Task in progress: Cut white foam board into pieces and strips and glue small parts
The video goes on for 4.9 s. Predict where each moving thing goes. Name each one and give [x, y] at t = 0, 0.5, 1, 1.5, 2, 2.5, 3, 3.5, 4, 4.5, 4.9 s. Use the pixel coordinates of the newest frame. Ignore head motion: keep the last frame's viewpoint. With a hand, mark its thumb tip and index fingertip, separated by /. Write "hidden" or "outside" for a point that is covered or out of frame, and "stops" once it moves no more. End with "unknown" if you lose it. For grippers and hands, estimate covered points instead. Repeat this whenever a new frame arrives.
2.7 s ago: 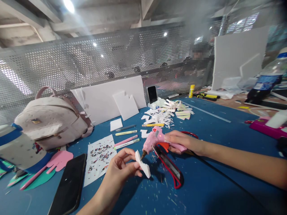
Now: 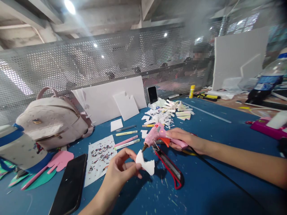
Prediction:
left hand: [143, 162]/[136, 161] [143, 162]/[136, 161] [144, 163]/[137, 161] [141, 160]/[136, 160] [141, 160]/[136, 160] [140, 160]/[135, 158] [138, 156]/[133, 152] [139, 156]/[132, 150] [138, 156]/[128, 149] [138, 156]/[128, 149] [140, 157]/[130, 150]

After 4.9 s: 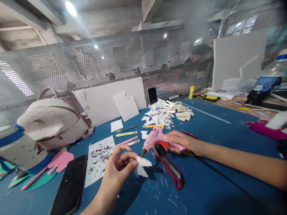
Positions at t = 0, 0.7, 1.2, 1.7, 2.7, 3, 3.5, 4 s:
left hand: [140, 158]/[130, 151] [141, 159]/[130, 151] [140, 158]/[129, 151] [140, 158]/[128, 151] [136, 156]/[131, 148] [140, 159]/[137, 156] [142, 161]/[140, 159] [142, 162]/[142, 161]

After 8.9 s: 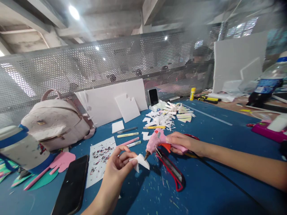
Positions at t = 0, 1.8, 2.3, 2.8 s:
pink hot glue gun: [162, 140] hidden [212, 129] hidden
white notched foam cutout: [141, 161] [147, 179] [150, 187] [148, 188]
left hand: [139, 157]/[129, 152] [146, 186]/[141, 167] [140, 185]/[154, 176] [142, 184]/[147, 174]

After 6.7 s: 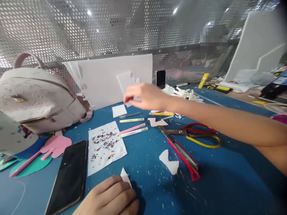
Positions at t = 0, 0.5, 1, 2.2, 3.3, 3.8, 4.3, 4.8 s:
white foam triangle with black dot: [126, 177] [126, 177] [131, 181] hidden [134, 188] [135, 187] [135, 186] [136, 180]
right hand: [132, 100]/[128, 104] [180, 118]/[169, 111] [184, 186]/[164, 155] [156, 154]/[160, 155] [146, 168]/[142, 167] [177, 93]/[175, 93] [166, 112]/[165, 114] [164, 123]/[158, 120]

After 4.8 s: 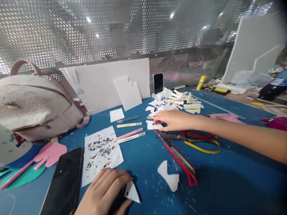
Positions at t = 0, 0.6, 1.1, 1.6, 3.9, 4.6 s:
white foam triangle with black dot: [132, 192] [130, 187] [129, 185] [129, 186] [136, 195] [136, 195]
jagged white foam scrap: [153, 125] [145, 107] stops
red and black utility knife: [179, 158] [179, 158] [179, 158] [179, 158] [188, 124] [169, 154]
small white foam square: [117, 115] [117, 115] [117, 115] [117, 115] hidden [135, 157]
left hand: [130, 196]/[132, 180] [125, 190]/[131, 176] [122, 187]/[131, 177] [127, 192]/[131, 171] unknown
right hand: [162, 128]/[155, 125] [147, 111]/[145, 110] [151, 125]/[150, 121] [153, 143]/[151, 137] [187, 128]/[178, 118] [173, 182]/[160, 150]

